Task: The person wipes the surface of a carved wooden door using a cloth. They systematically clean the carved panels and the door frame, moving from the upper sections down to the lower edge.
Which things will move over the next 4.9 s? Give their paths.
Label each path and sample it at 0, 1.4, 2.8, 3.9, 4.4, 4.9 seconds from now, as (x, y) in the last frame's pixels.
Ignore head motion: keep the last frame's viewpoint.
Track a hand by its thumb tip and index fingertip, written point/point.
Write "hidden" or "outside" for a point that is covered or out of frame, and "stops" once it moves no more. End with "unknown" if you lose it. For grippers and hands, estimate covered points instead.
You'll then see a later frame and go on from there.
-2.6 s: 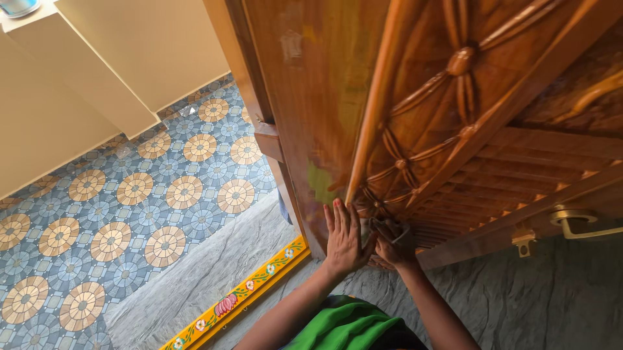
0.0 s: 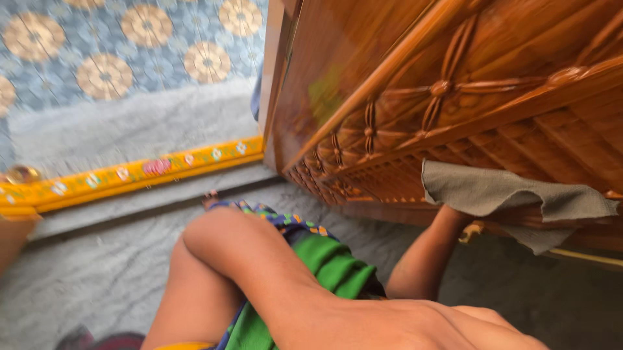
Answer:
grey cleaning cloth: (511, 197) (410, 164) (414, 176) (406, 187) (446, 177) (376, 168)
right hand: (487, 167)/(523, 174) (405, 158)/(427, 146) (390, 174)/(409, 170) (387, 181)/(403, 183) (414, 175)/(445, 160) (370, 185)/(373, 165)

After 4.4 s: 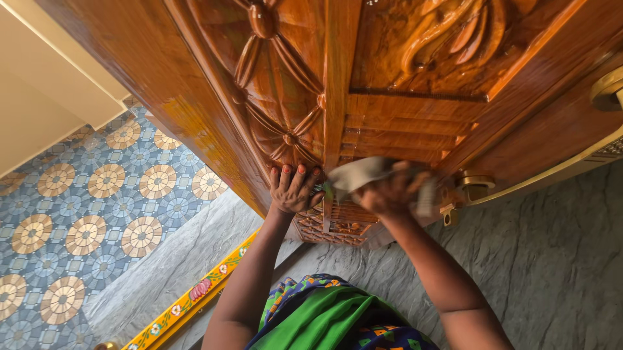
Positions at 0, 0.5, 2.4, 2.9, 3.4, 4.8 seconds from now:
grey cleaning cloth: (375, 179) (323, 201) (219, 224) (268, 184) (251, 211) (254, 175)
left hand: (324, 193)/(317, 168) (341, 250)/(326, 217) (247, 203)/(218, 194) (323, 185)/(301, 159) (281, 201)/(251, 186) (302, 178)/(280, 159)
right hand: (350, 191)/(363, 166) (327, 218)/(319, 200) unknown

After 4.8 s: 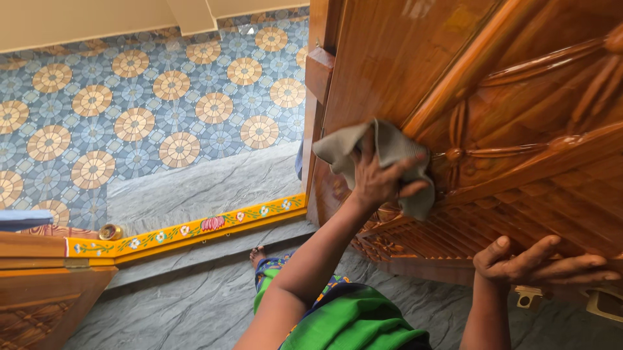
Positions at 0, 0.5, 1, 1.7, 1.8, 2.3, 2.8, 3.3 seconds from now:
grey cleaning cloth: (375, 160) (334, 190) (391, 160) (392, 227) (383, 223) (463, 171) (469, 207) (467, 169)
left hand: (420, 187)/(413, 160) (364, 193)/(335, 172) (445, 194)/(434, 156) (410, 254)/(426, 242) (401, 251)/(418, 241) (507, 212)/(516, 187) (479, 232)/(509, 228) (476, 198)/(496, 183)
right hand: (506, 245)/(554, 238) (510, 245)/(564, 241) (513, 253)/(566, 249) (513, 247)/(565, 240) (512, 247)/(562, 239) (509, 241)/(559, 227) (465, 251)/(484, 240) (434, 234)/(482, 214)

